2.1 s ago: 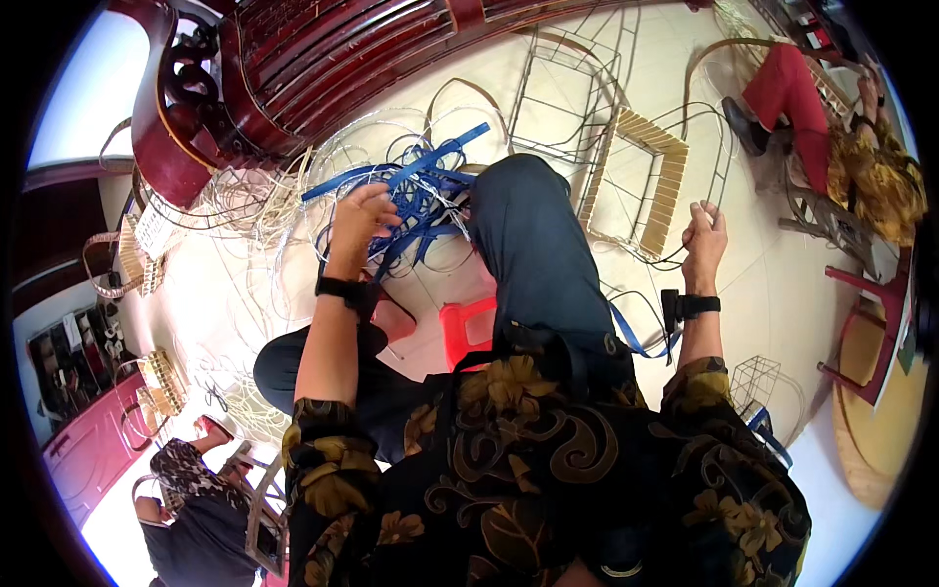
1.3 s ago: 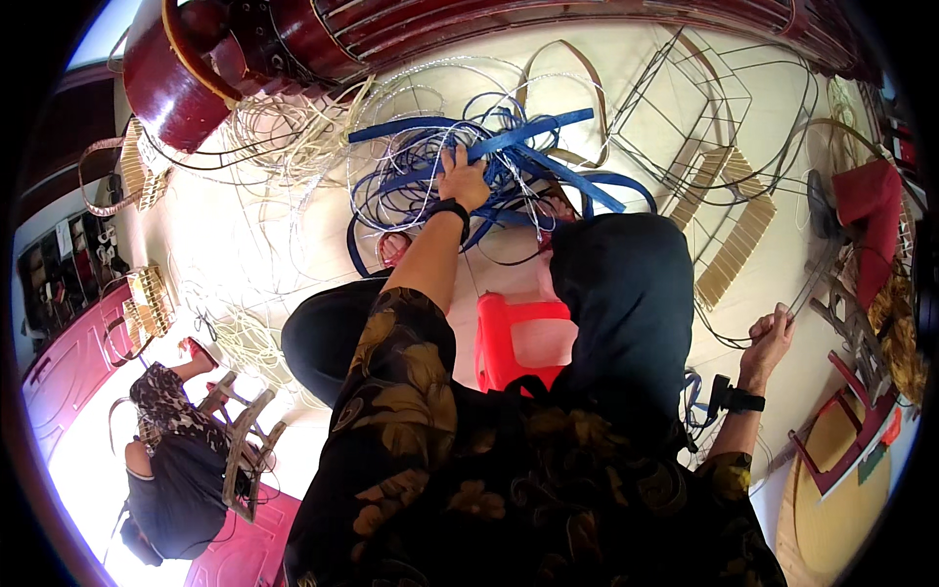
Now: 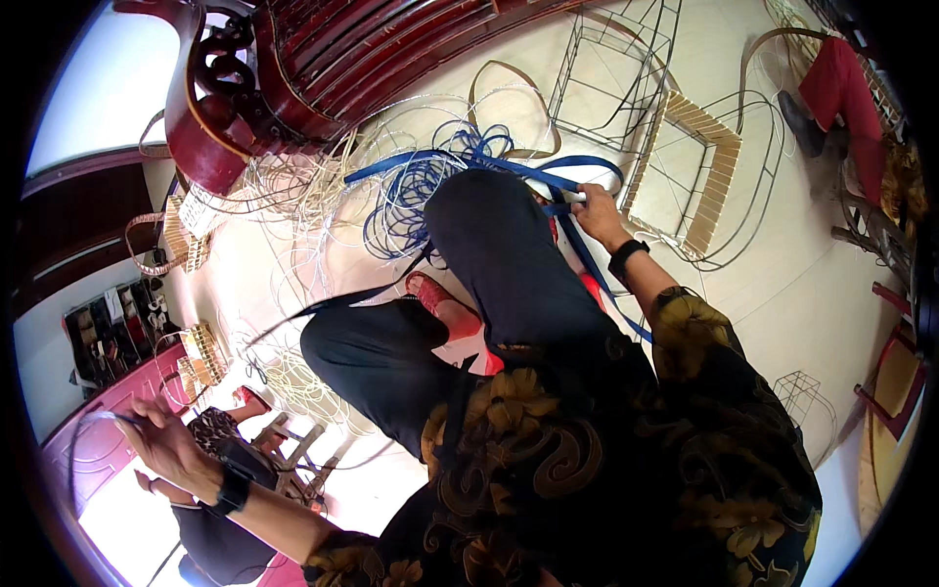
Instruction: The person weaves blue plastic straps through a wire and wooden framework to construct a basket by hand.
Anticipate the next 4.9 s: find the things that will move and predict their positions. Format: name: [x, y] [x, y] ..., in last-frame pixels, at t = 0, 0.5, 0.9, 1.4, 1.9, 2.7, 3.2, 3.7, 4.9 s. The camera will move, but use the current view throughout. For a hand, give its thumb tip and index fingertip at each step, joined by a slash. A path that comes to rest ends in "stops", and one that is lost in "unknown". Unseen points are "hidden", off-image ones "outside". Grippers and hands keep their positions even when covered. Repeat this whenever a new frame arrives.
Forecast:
short blue plastic strap: [536, 175] [517, 145] [639, 45] [526, 94] [430, 337] [372, 320] [346, 346] [382, 315] [291, 331]
long blue plastic strap: [242, 349] [219, 362] [236, 320] [263, 292] [314, 285] hidden hidden hidden hidden
left hand: [123, 421]/[130, 413] [190, 359]/[194, 352] [232, 318]/[226, 308] [264, 289]/[270, 297] [423, 321]/[401, 269] [317, 346]/[340, 354] [255, 389]/[263, 388] [417, 383]/[417, 363] [318, 403]/[325, 396]
right hand: [577, 205]/[581, 187] [552, 162]/[553, 171] [705, 113]/[693, 117] [666, 114]/[642, 92] [469, 407]/[431, 364] [439, 352]/[446, 355] [406, 371]/[419, 357] [332, 340]/[348, 337] [643, 43]/[646, 56]

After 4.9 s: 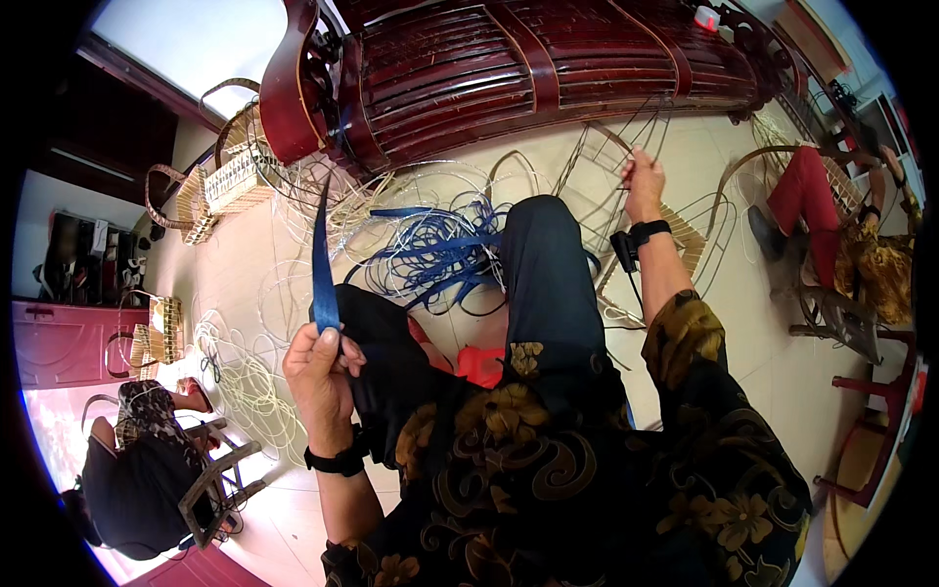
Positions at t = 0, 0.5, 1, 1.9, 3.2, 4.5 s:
black wire basket frame: [609, 169] [596, 173] [524, 120] [376, 344] [404, 275] [395, 289]
short blue plastic strap: [323, 271] [316, 298] [226, 317] [229, 335] [231, 325] [273, 353]
left hand: [329, 330]/[336, 329] [296, 337]/[293, 317] [251, 369]/[243, 349] [266, 358]/[252, 323] [253, 337]/[244, 318] [305, 363]/[287, 345]
right hand: [637, 145]/[638, 156] [708, 153]/[709, 176] [806, 143]/[805, 165] outside/[589, 2] [664, 326]/[705, 120] [553, 211]/[532, 207]

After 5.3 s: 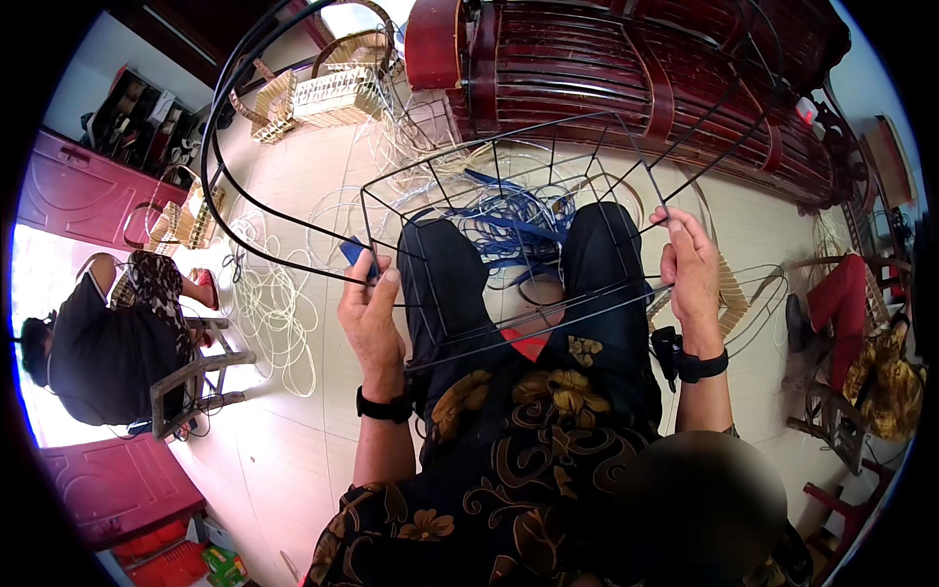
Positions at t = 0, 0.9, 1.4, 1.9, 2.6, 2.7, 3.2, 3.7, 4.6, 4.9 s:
short blue plastic strap: [357, 254] [347, 256] [297, 376] [456, 291] [638, 319] [629, 310] [515, 343] [537, 375] [519, 401] [507, 382]
left hand: [390, 273]/[375, 250] [371, 277]/[357, 250] [425, 378]/[426, 368] [545, 428]/[581, 415] [436, 363]/[448, 349] [410, 367]/[414, 358] [287, 341]/[307, 346] [293, 334]/[307, 340] [287, 308]/[308, 301] [308, 307]/[336, 322]
right hand: [676, 221]/[659, 212] [672, 252]/[662, 238] [680, 270]/[683, 249] [640, 339]/[580, 282] [745, 249]/[730, 245] [738, 246]/[724, 244] [732, 309]/[719, 302] [723, 378]/[713, 375] [686, 329]/[670, 335] [709, 294]/[685, 283]

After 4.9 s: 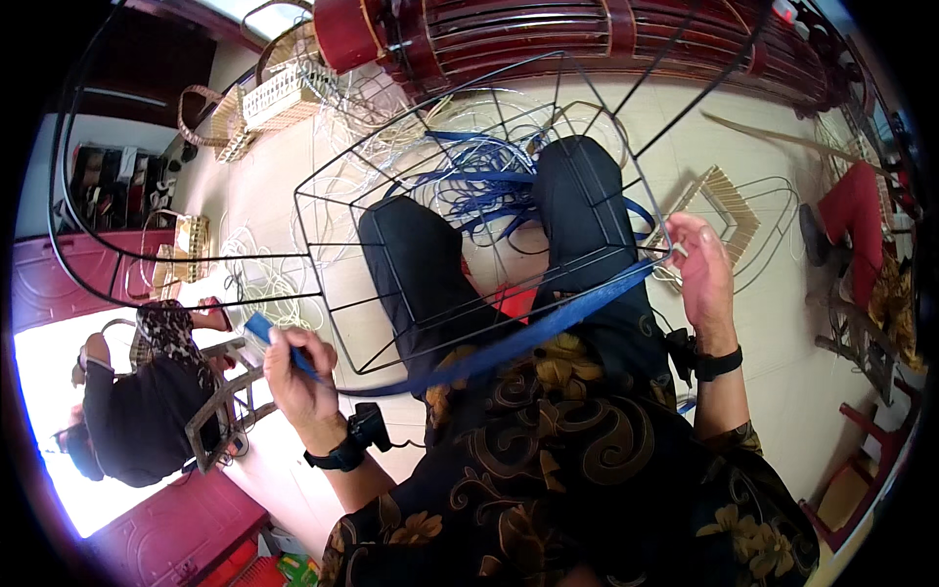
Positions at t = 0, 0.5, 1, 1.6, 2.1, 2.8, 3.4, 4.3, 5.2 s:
black wire basket frame: [477, 213] [466, 220] [466, 220] [483, 201] [460, 203] [453, 189] [445, 207] [452, 219] [459, 229]
short blue plastic strap: [484, 361] [475, 346] [478, 342] [489, 336] [482, 335] [410, 338] [416, 337] [439, 364] [445, 354]
left hand: [271, 333]/[299, 340] [313, 328]/[340, 323] [318, 320]/[345, 315] [296, 316]/[331, 332] [306, 317]/[336, 332] [229, 270]/[272, 282] [249, 289]/[287, 302] [288, 333]/[331, 345] [294, 340]/[340, 350]
right hand: [704, 228]/[674, 217] [670, 196]/[633, 175] [665, 194]/[632, 169] [653, 195]/[624, 170] [660, 198]/[632, 170] [676, 91]/[633, 76] [655, 171]/[627, 126] [657, 217]/[639, 171] [653, 231]/[650, 173]

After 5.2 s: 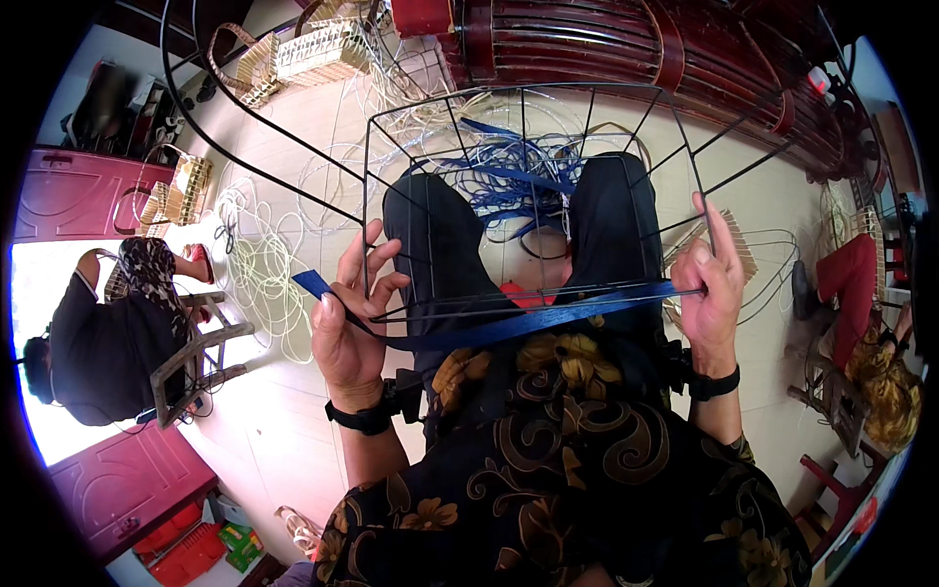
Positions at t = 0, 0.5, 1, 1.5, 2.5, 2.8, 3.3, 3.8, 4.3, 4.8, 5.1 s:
short blue plastic strap: [491, 332] [496, 330] [512, 346] [639, 301] [819, 255] [735, 212] [730, 213] [729, 218] [728, 219] [718, 218] [718, 221]
left hand: [324, 290]/[373, 310] [329, 293]/[378, 314] [366, 379]/[396, 327] [569, 394]/[580, 324] [477, 328]/[474, 314] [480, 326]/[472, 314] [482, 326]/[474, 315] [486, 330]/[474, 320] [486, 330]/[474, 320] [410, 314]/[410, 297] [379, 271]/[338, 229]
right hand: [700, 248]/[697, 199] [694, 254]/[692, 208] [705, 269]/[723, 223] [561, 393]/[548, 374] [833, 244]/[827, 234] [728, 228]/[718, 230] [702, 235]/[697, 222] [703, 238]/[698, 223] [703, 237]/[696, 222] stops

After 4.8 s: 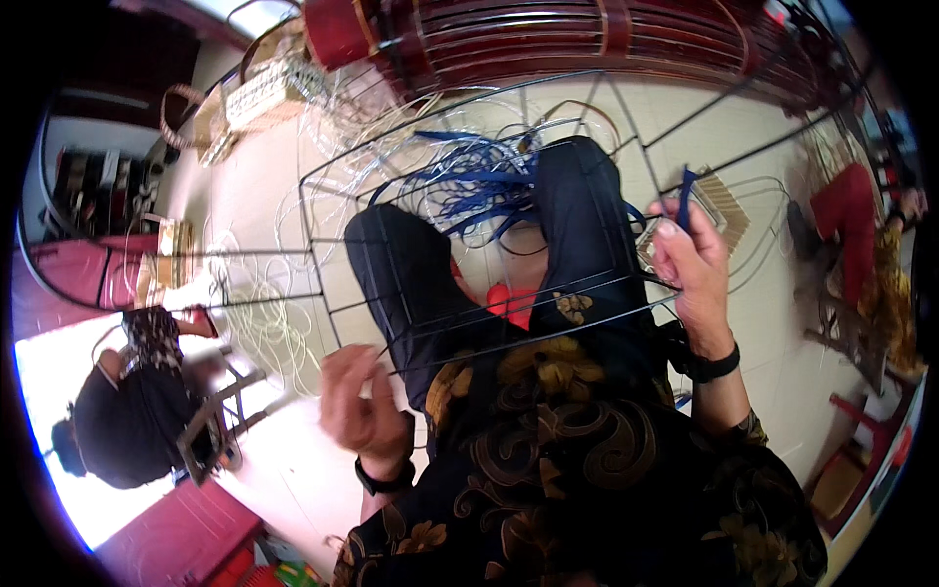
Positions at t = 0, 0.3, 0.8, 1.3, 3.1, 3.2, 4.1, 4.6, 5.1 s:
black wire basket frame: [481, 223] [489, 220] [493, 216] [496, 217] [465, 217] [466, 209] [455, 191] [450, 182] [447, 173]
short blue plastic strap: [685, 201] [686, 204] [668, 217] [667, 223] [759, 287] [760, 286] [743, 258] [720, 305] [709, 332]
left hand: [379, 364]/[372, 350] [341, 329]/[301, 290] [345, 322]/[343, 281] [343, 313]/[363, 276] [345, 306]/[368, 279] [346, 304]/[368, 277] [326, 296]/[349, 281] [325, 292]/[347, 277] [320, 286]/[343, 272]
right hand: [665, 223]/[654, 209] [672, 223]/[657, 215] [658, 238]/[646, 226] [662, 239]/[647, 223] [767, 267]/[757, 267] [768, 269]/[758, 268] [737, 242]/[733, 244] [740, 253]/[741, 250] [745, 291]/[742, 287]

